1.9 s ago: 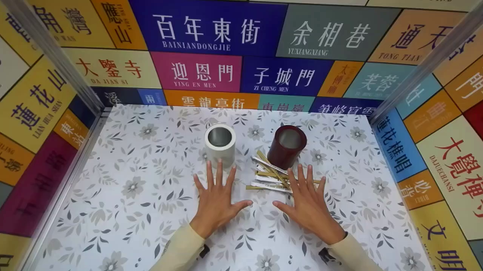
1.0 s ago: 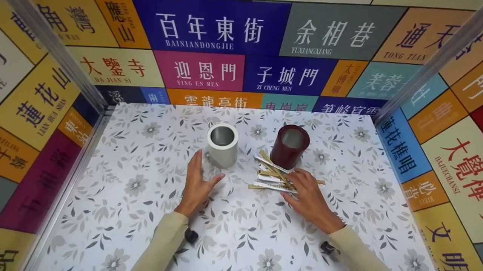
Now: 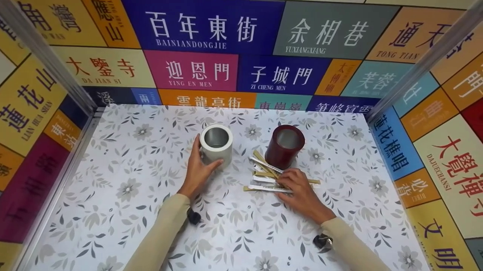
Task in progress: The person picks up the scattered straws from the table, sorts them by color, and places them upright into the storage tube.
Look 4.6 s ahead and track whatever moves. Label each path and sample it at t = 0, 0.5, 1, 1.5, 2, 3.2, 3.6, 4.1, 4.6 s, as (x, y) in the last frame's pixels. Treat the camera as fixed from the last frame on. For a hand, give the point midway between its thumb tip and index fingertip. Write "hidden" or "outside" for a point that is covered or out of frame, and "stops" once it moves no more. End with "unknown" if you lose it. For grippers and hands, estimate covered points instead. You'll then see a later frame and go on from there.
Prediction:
white wrapped straw: (272, 189) (274, 188) (276, 171) (266, 152) (263, 126) (229, 141) stops
right hand: (280, 184) (280, 185) (279, 173) (269, 153) (263, 129) (236, 148) (251, 165) (273, 176) (283, 177)

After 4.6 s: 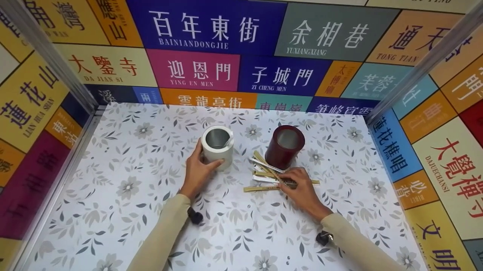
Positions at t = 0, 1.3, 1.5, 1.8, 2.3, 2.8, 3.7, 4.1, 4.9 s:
white wrapped straw: (266, 179) (266, 179) (266, 179) (267, 179) (269, 181) (274, 176) (261, 151) (254, 125) (242, 116)
right hand: (283, 176) (281, 178) (280, 176) (278, 176) (278, 178) (277, 173) (266, 140) (259, 117) (248, 112)

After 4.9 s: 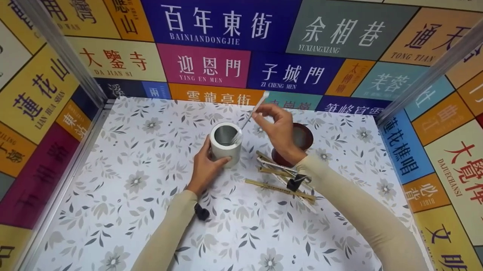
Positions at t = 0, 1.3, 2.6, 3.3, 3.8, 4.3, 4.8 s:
white wrapped straw: (252, 114) (238, 133) stops
white wrapped straw: (283, 168) (286, 168) (280, 166) (275, 147) (274, 124) (261, 119) (241, 131)
right hand: (259, 110) (297, 167) (291, 169) (280, 151) (276, 131) (262, 122) (245, 132)

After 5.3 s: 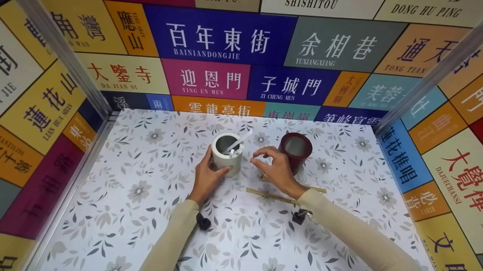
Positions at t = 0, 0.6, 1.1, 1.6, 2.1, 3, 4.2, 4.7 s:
white wrapped straw: (298, 199) (298, 199) (298, 199) (291, 193) (290, 191) (280, 184) (270, 123) (261, 120)
right hand: (257, 155) (274, 180) (290, 183) (292, 187) (290, 191) (288, 184) (270, 130) (263, 120)

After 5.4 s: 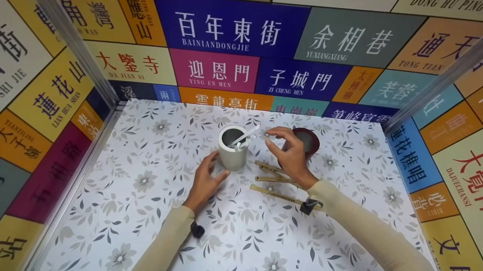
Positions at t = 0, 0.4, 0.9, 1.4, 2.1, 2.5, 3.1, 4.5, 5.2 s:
brown paper-wrapped straw: (284, 197) (284, 197) (284, 197) (284, 197) (286, 199) (288, 203) (320, 179) (314, 141) (293, 141)
left hand: (229, 157) (248, 172) (276, 164) (286, 152) (293, 149) (296, 147) stops
right hand: (272, 135) (282, 169) (291, 192) (293, 196) (295, 199) (303, 201) (329, 182) (323, 141) (305, 174)

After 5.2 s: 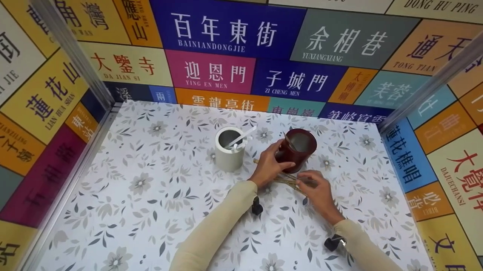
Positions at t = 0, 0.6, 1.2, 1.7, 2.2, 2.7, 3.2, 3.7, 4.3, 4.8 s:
brown paper-wrapped straw: (291, 181) (290, 181) (290, 186) (312, 182) (330, 156) (340, 125) (336, 118) (308, 113) (268, 135) (268, 135)
right hand: (302, 174) (289, 180) (293, 183) (321, 183) (335, 156) (340, 127) (336, 120) (319, 136) (314, 146) (302, 166)

